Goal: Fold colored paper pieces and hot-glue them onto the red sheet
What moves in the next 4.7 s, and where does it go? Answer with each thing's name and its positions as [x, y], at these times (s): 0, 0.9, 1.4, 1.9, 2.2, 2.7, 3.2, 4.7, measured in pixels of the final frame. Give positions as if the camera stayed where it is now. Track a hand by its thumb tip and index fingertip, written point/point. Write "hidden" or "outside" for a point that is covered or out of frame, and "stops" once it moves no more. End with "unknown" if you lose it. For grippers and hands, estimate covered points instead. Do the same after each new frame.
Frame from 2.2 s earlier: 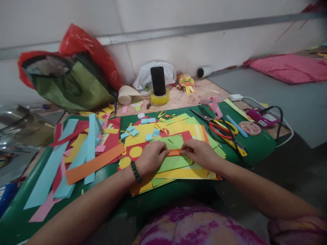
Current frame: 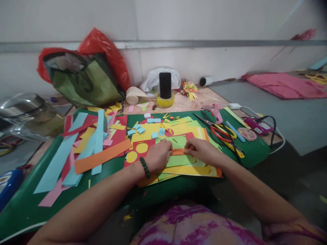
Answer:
folded orange paper strip: [178, 152] [180, 147] [179, 147] [177, 150] [179, 149] [179, 149] [182, 148] [183, 148]
left hand: [171, 151]/[171, 152] [178, 151]/[171, 156] [177, 150]/[172, 156] [173, 152]/[175, 146] [175, 158]/[176, 157] [170, 162]/[172, 162] [177, 151]/[175, 149] [182, 148]/[177, 154]
right hand: [185, 151]/[187, 151] [184, 142]/[185, 136] [182, 144]/[184, 137] [181, 148]/[180, 141] [188, 147]/[185, 139] [209, 154]/[201, 154] [230, 138]/[236, 138] [245, 152]/[235, 144]

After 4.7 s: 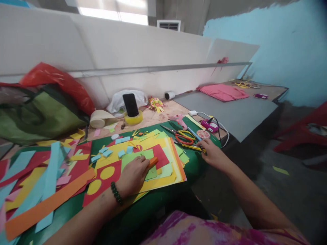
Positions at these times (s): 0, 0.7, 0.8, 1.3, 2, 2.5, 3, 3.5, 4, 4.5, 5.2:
folded orange paper strip: [152, 163] [153, 166] [153, 165] [157, 168] [161, 169] [171, 165] [171, 164] [171, 164] [167, 165] hidden hidden
yellow and black utility knife: [196, 148] [191, 148] [194, 150] [203, 158] [187, 166] [196, 163] [196, 164] [193, 166] [190, 165] [191, 166] [189, 168]
left hand: [150, 163]/[148, 170] [150, 167]/[149, 173] [150, 166]/[149, 172] [153, 168]/[152, 175] [159, 175]/[165, 166] [177, 193]/[174, 161] [178, 191]/[174, 159] [179, 191]/[174, 159] [164, 196]/[164, 162] unknown
right hand: [204, 152]/[196, 147] [192, 149]/[195, 149] [194, 151]/[198, 152] [208, 164]/[207, 159] [190, 169]/[188, 164] [198, 166]/[195, 163] [201, 167]/[198, 165] [198, 168]/[195, 165] [196, 168]/[193, 165] [195, 169]/[192, 165] [193, 169]/[189, 166]

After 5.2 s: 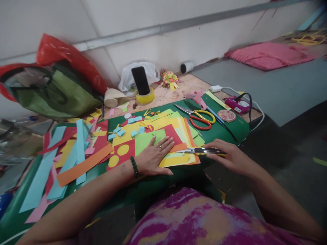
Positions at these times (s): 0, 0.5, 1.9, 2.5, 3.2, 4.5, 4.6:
folded orange paper strip: hidden [177, 147] [174, 148] [174, 146] [174, 145] [173, 142] [171, 143]
yellow and black utility knife: [202, 151] [198, 151] [192, 152] [191, 152] [192, 153] hidden hidden
right hand: [207, 153]/[203, 149] [203, 153]/[200, 149] [197, 155]/[193, 151] [197, 156]/[194, 152] [198, 157]/[195, 153] [176, 139]/[179, 139] [173, 138]/[177, 139]

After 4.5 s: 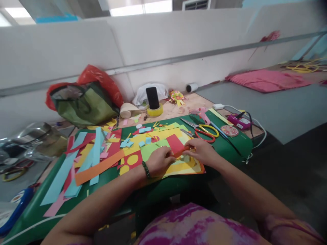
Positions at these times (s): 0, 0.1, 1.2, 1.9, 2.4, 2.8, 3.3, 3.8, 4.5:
folded orange paper strip: [180, 152] [178, 152] [153, 140] [153, 139] [153, 133] [148, 146] [154, 141] stops
left hand: [174, 157]/[170, 159] [173, 155]/[169, 159] [159, 142]/[156, 131] [155, 142]/[155, 148] [146, 137]/[152, 134] [153, 138]/[157, 148] [156, 143]/[158, 149] stops
right hand: [183, 149]/[186, 149] [180, 147]/[184, 149] [155, 136]/[157, 136] [154, 137]/[160, 136] [159, 132]/[157, 130] [156, 141]/[155, 141] [156, 143]/[154, 145] [152, 140]/[156, 141] [150, 141]/[156, 141]

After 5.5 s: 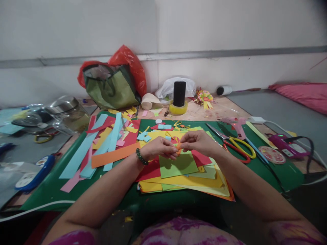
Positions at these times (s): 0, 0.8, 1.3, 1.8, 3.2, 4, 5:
folded orange paper strip: [178, 144] [179, 146] [178, 146] [174, 143] [179, 140] [184, 158] [166, 132]
scissors with red and yellow handles: [233, 143] [233, 143] [233, 143] [233, 143] [229, 141] [192, 154] [214, 166]
left hand: [182, 150]/[178, 153] [182, 151]/[179, 155] [182, 149]/[179, 153] [180, 147]/[173, 151] [178, 143]/[173, 147] [182, 162]/[181, 164] [174, 132]/[172, 133]
right hand: [178, 148]/[182, 144] [179, 150]/[182, 145] [177, 151]/[181, 146] [182, 148]/[188, 143] [238, 149]/[234, 139] [184, 160]/[187, 146] [213, 174]/[201, 149]

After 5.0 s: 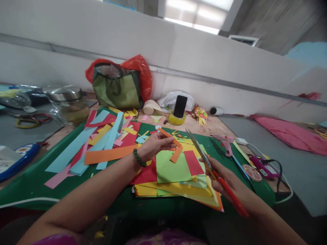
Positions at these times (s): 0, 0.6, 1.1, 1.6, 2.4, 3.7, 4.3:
folded orange paper strip: [170, 137] [172, 140] [178, 151] [176, 152] [175, 150] stops
scissors with red and yellow handles: [213, 173] [211, 182] [198, 151] [194, 152] [193, 151] [191, 150] [194, 151]
left hand: [178, 139]/[174, 140] [181, 141]/[176, 143] [189, 158]/[184, 158] [188, 161]/[185, 161] [184, 160]/[183, 162] [186, 155]/[182, 160] [184, 150]/[179, 155]
right hand: [210, 181]/[198, 159] [205, 187]/[196, 170] [185, 162]/[186, 151] [184, 164]/[182, 150] [181, 162]/[181, 149] [181, 160]/[179, 147] [184, 160]/[183, 148]

